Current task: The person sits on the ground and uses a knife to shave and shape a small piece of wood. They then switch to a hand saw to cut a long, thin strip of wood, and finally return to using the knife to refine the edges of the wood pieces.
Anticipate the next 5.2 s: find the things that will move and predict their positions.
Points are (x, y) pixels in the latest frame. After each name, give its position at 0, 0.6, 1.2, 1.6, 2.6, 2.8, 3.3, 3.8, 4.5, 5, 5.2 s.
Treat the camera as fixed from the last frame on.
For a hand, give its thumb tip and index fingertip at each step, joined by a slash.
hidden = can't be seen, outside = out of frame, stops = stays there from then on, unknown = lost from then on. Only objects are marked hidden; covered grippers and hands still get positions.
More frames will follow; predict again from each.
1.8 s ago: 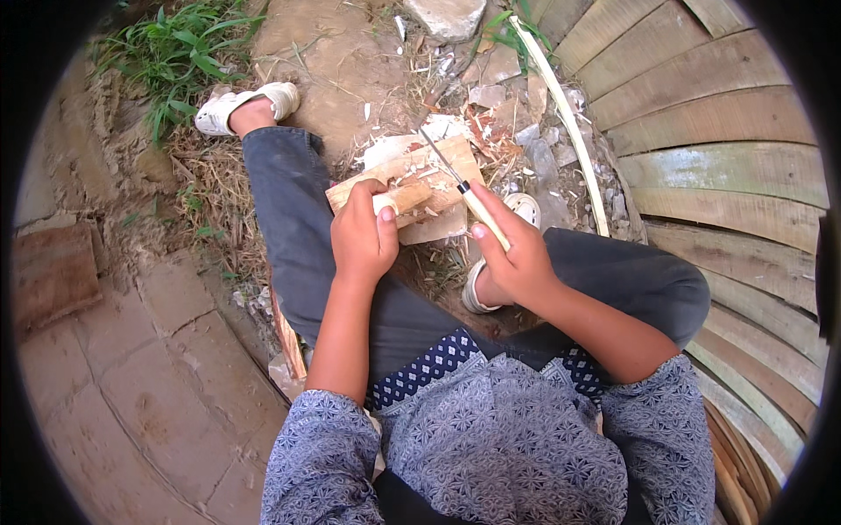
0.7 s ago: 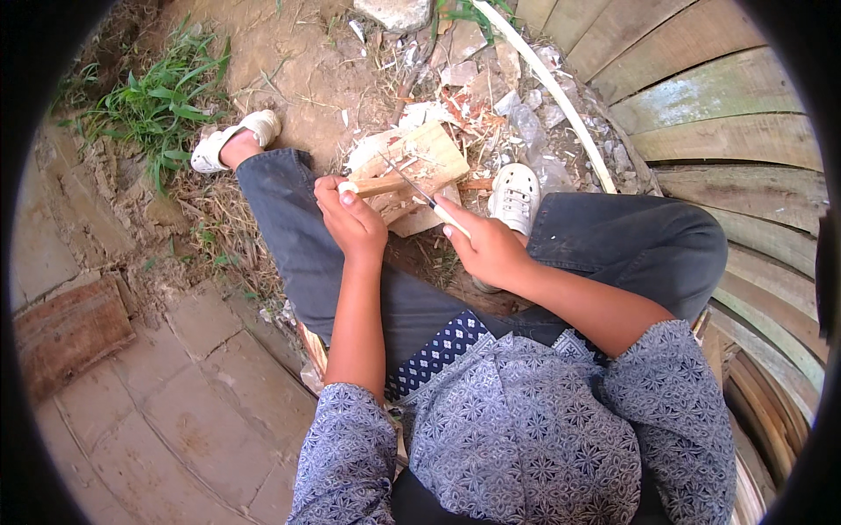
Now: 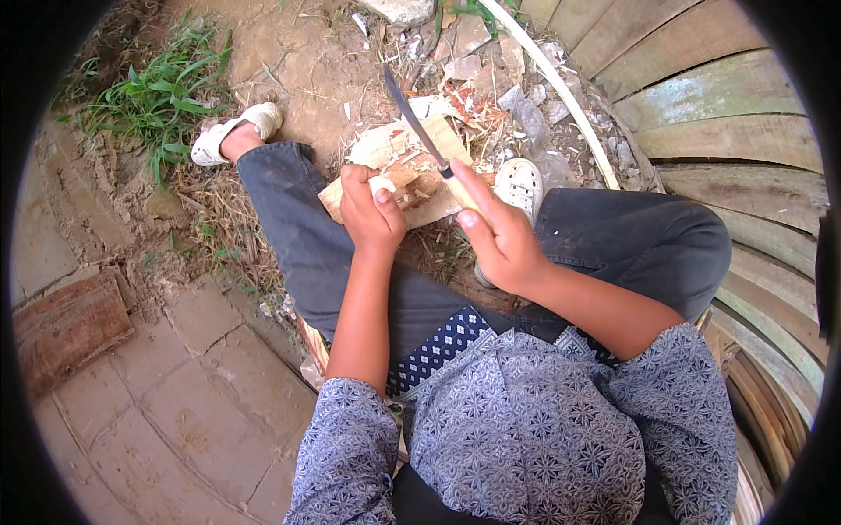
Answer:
knife with pale wooden handle: (440, 163) (436, 193) (436, 179) (439, 180) (438, 184) (431, 167) (442, 191) (431, 167) (434, 163) (449, 184) (446, 204)
small carved piece of wood: (393, 181) (389, 180) (391, 179) (395, 179) (392, 179) (391, 182) (395, 179) (387, 183) (392, 183) (399, 205) (405, 218)
left hand: (382, 186)/(370, 170) (368, 187)/(360, 170) (370, 188)/(361, 168) (377, 190)/(368, 171) (374, 187)/(372, 172) (372, 188)/(371, 173) (376, 183)/(374, 166) (369, 194)/(369, 175) (375, 188)/(373, 173) (385, 230)/(383, 207) (400, 231)/(399, 219)
right hand: (460, 211)/(452, 159) (466, 227)/(444, 193) (458, 215)/(444, 175) (465, 213)/(449, 178) (453, 213)/(444, 167) (456, 211)/(444, 163) (466, 222)/(451, 189) (448, 211)/(439, 160) (452, 208)/(446, 154) (466, 217)/(455, 181) (472, 226)/(459, 201)

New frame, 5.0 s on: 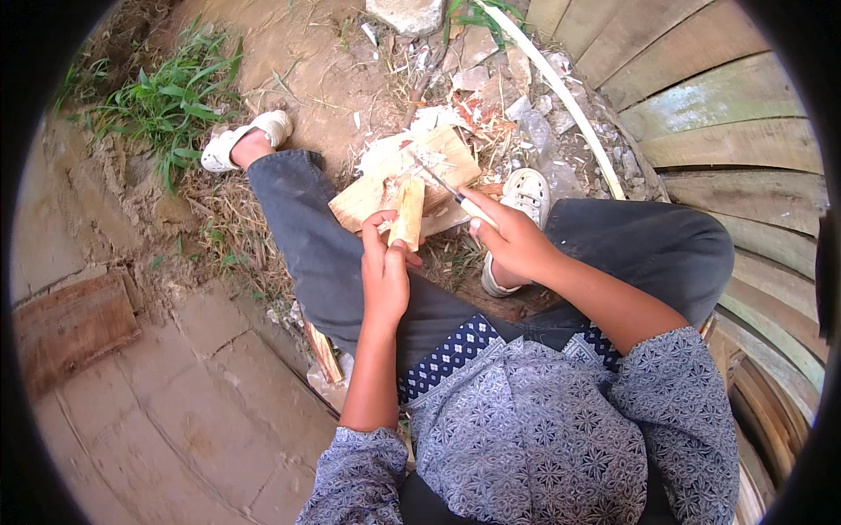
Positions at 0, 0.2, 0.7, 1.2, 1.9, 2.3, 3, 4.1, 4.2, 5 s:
knife with pale wooden handle: (456, 194) (453, 214) (436, 188) (438, 203) (447, 155) (439, 194) (445, 194) (421, 182) (420, 180) (437, 178)
small carved piece of wood: (407, 215) (413, 228) (415, 232) (415, 226) (424, 227) (423, 230) (425, 228) (425, 217) stops
left hand: (393, 239)/(391, 217) (408, 241)/(407, 229) (415, 227)/(430, 234) (424, 223)/(430, 237) (431, 226)/(440, 241) (429, 222)/(438, 240) (430, 221)/(439, 238) (428, 207)/(440, 222) stops
right hand: (473, 227)/(462, 191) (479, 236)/(466, 211) (461, 199)/(441, 186) (456, 204)/(449, 199) (465, 166)/(458, 160) (457, 195)/(453, 191) (464, 195)/(457, 189) (443, 187)/(436, 178) (445, 185)/(437, 176) (468, 191)/(455, 179)

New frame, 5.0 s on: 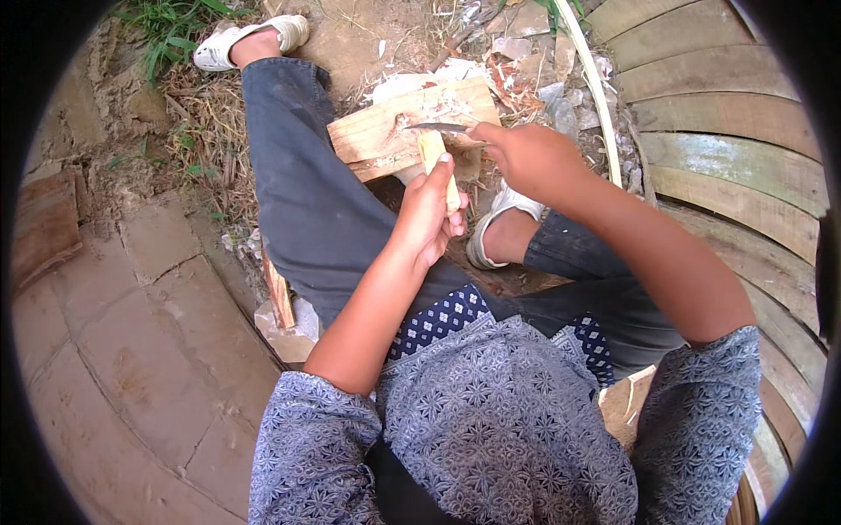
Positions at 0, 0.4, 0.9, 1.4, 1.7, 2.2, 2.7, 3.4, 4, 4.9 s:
knife with pale wooden handle: (461, 129) (470, 113) (479, 142) (480, 138) (479, 129) (459, 127) (469, 136) (448, 132) (478, 135) (486, 128)
left hand: (448, 155)/(452, 176) (446, 160)/(452, 177) (442, 172)/(451, 179) (451, 170)/(460, 178) (443, 177)/(454, 183) (439, 174)/(450, 184) (439, 172)/(451, 183) (443, 172)/(454, 183) (447, 174)/(459, 181) (425, 172)/(438, 175)
right hand: (491, 151)/(479, 135) (490, 134)/(478, 120) (503, 162)/(492, 146) (493, 157)/(484, 140) (485, 147)/(475, 138) (475, 143)/(468, 129) (485, 154)/(479, 141) (468, 152)/(461, 137) (495, 154)/(493, 141) (494, 136)/(489, 136)

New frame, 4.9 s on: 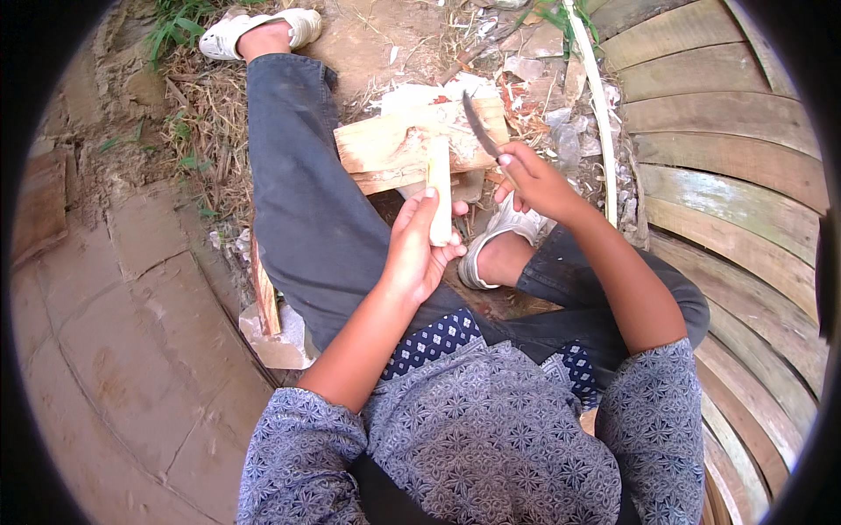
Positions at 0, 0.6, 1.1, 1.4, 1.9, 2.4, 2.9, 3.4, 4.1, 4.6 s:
knife with pale wooden handle: (494, 150) (477, 149) (469, 178) (487, 153) (485, 189) (476, 203) (488, 248) (530, 226) (517, 215) (464, 189)
small carved piece of wood: (439, 189) (441, 188) (443, 190) (446, 188) (425, 162) (406, 160) (389, 159) (426, 153) (411, 139) (421, 143)
left hand: (431, 191)/(443, 194) (435, 196)/(443, 196) (438, 197)/(445, 196) (441, 196)/(445, 196) (473, 198)/(446, 177) (459, 193)/(435, 176) (437, 180)/(417, 170) (450, 190)/(427, 162) (395, 157)/(378, 121) (409, 167)/(398, 145)
right hand: (502, 159)/(496, 157) (486, 158)/(488, 152) (485, 186)/(480, 180) (497, 166)/(497, 161) (490, 211)/(479, 202) (484, 227)/(478, 208) (506, 267)/(499, 255) (538, 250)/(534, 230) (528, 244)/(518, 210) (481, 224)/(473, 187)

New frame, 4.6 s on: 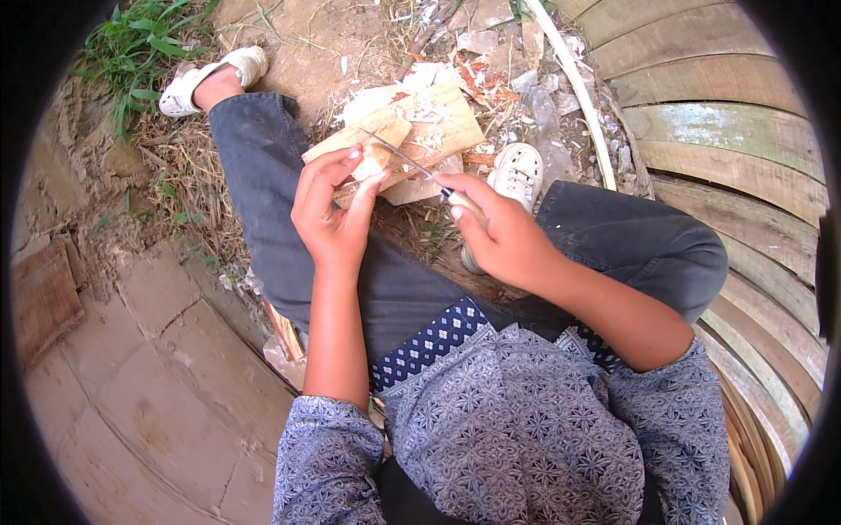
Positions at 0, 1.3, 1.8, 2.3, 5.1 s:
knife with pale wooden handle: (435, 182) (604, 107) (590, 120) (615, 48) hidden
small carved piece of wood: (380, 148) (360, 142) (337, 145) (347, 141) hidden
long thin strip of wood: (581, 89) (587, 95) (562, 98) (587, 36) hidden
left hand: (375, 174)/(357, 157) (326, 167)/(324, 155) (317, 157)/(311, 152) (344, 157)/(326, 141) unknown
right hand: (460, 213)/(443, 178) (575, 115)/(588, 104) (575, 133)/(589, 124) (579, 58)/(597, 60) unknown

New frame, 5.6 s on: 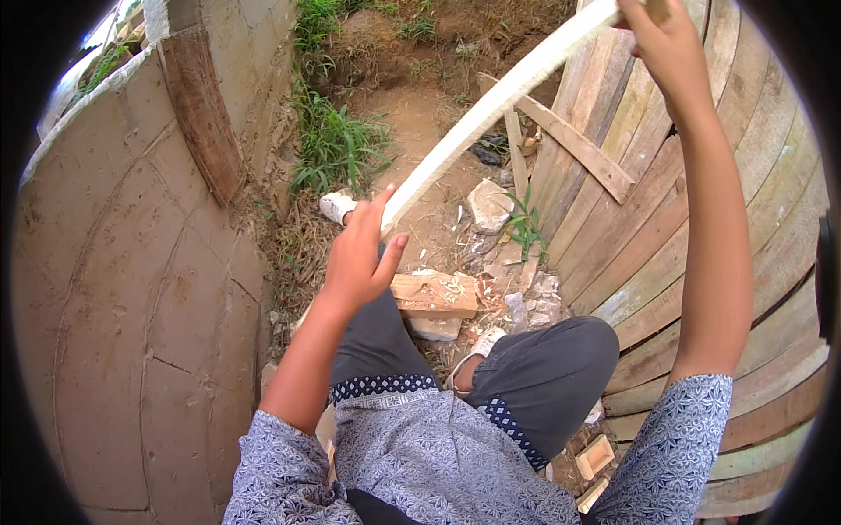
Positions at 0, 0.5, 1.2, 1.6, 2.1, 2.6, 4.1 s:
knife with pale wooden handle: (656, 8) (633, 41) (566, 277) (569, 298) (588, 392) (542, 481) hidden
long thin strip of wood: (539, 66) (435, 165) (383, 311) (393, 312) (357, 275) (361, 267) (332, 303)
hand saw with red handle: hidden hidden hidden hidden (544, 482) (544, 482) (604, 206)
left hand: (389, 230)/(392, 196) (409, 225)/(418, 233) (372, 373)/(371, 381) (382, 348)/(382, 362) (362, 280)/(356, 292) (358, 282)/(348, 289) (329, 318)/(313, 321)
right hand: outside (591, 37)/(595, 24) (560, 286)/(564, 290) (583, 298)/(577, 298) (587, 397)/(587, 393) (544, 488)/(545, 489) (663, 278)/(656, 281)

